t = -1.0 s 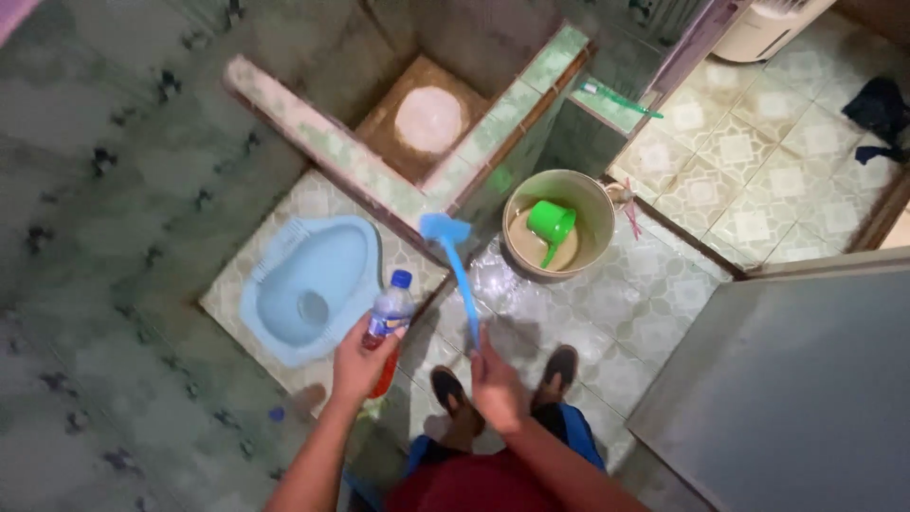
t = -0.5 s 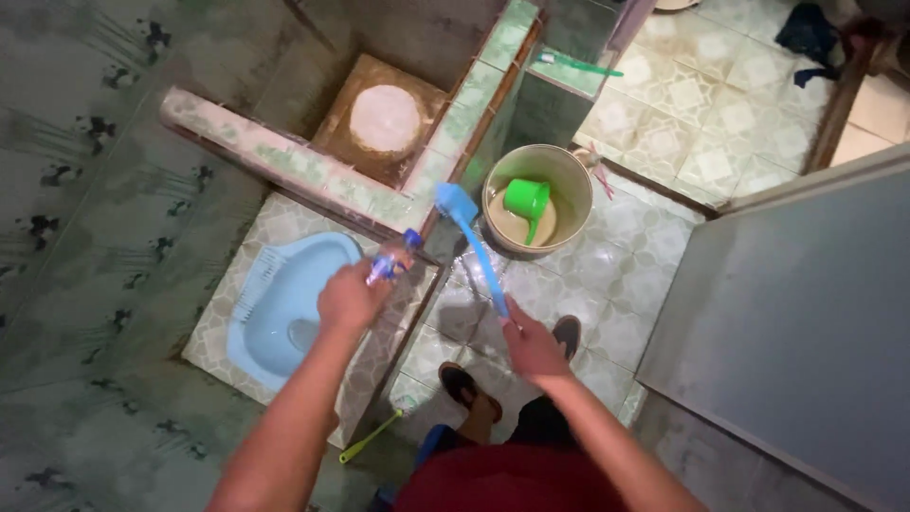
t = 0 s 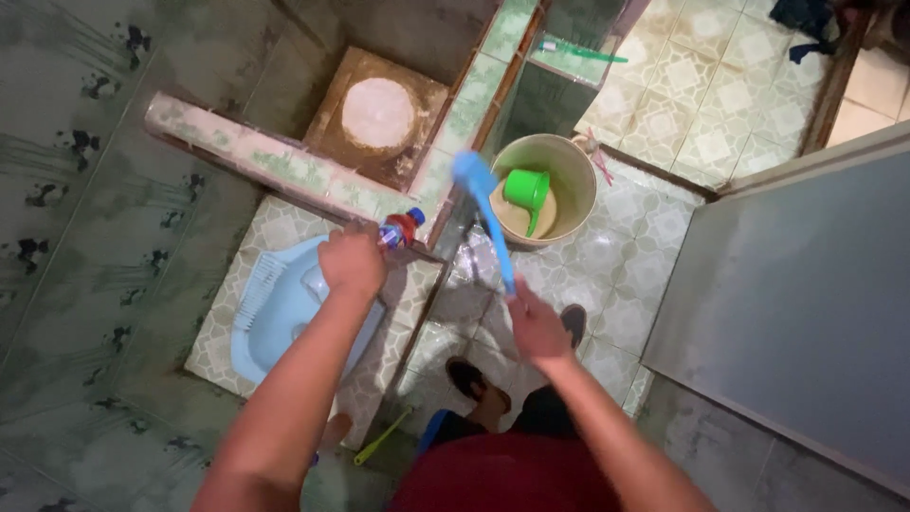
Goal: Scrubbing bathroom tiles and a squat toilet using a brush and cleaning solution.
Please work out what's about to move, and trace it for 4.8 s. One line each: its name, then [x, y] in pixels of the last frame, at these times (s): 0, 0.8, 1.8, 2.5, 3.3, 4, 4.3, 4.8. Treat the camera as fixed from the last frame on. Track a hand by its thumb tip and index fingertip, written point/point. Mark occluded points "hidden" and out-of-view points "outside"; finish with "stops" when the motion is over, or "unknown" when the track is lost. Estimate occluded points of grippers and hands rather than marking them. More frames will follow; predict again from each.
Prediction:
blue long-handled scrub brush: [493, 223] [485, 221] [496, 203] [554, 68] [526, 145] [487, 224] [482, 236] [470, 259]
blue-capped plastic bottle of red cleaner: [378, 243] [370, 252] [391, 226] [443, 113] [408, 218] [370, 307] [355, 361] [327, 393]
left hand: [379, 247]/[372, 238] [385, 263]/[371, 243] [405, 236]/[387, 218] [446, 115]/[439, 115] [419, 229]/[399, 210] [386, 318]/[360, 293] [375, 366]/[342, 348] [340, 398]/[314, 380]
right hand: [511, 296]/[516, 279] [499, 292]/[505, 264] [513, 280]/[512, 254] [563, 138]/[559, 125] [542, 212]/[541, 188] [501, 288]/[506, 261] [498, 301]/[501, 274] [486, 327]/[487, 310]

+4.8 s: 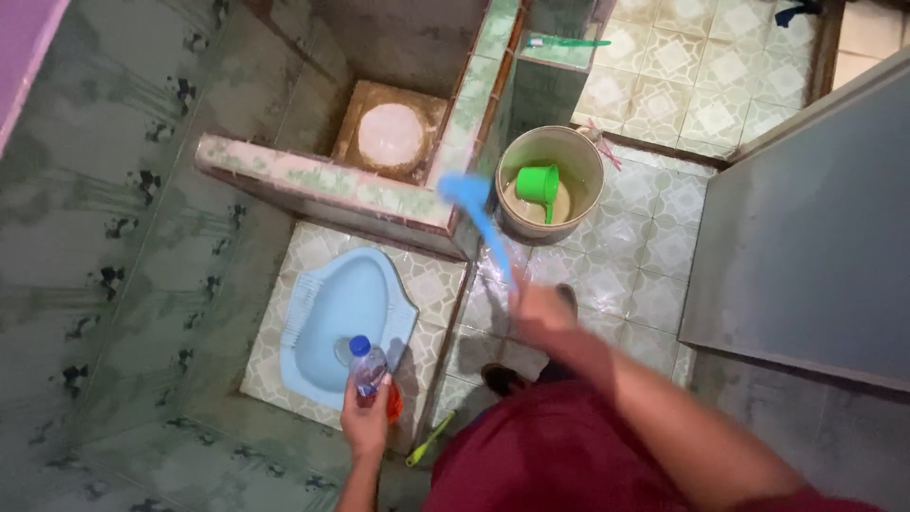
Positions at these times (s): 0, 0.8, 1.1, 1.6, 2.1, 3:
blue long-handled scrub brush: [488, 232] [482, 254] [487, 219] [483, 244] [497, 200] [490, 236]
blue-capped plastic bottle of red cleaner: [373, 377] [384, 348] [380, 348] [379, 347] [393, 341] [391, 346]
left hand: [385, 379]/[359, 367] [398, 350]/[376, 338] [392, 349]/[375, 340] [391, 349]/[372, 341] [406, 345]/[385, 332] [404, 349]/[383, 336]
right hand: [511, 291]/[511, 279] [508, 317]/[508, 287] [517, 283]/[506, 248] [521, 304]/[511, 277] [520, 249]/[517, 241] [518, 294]/[518, 271]

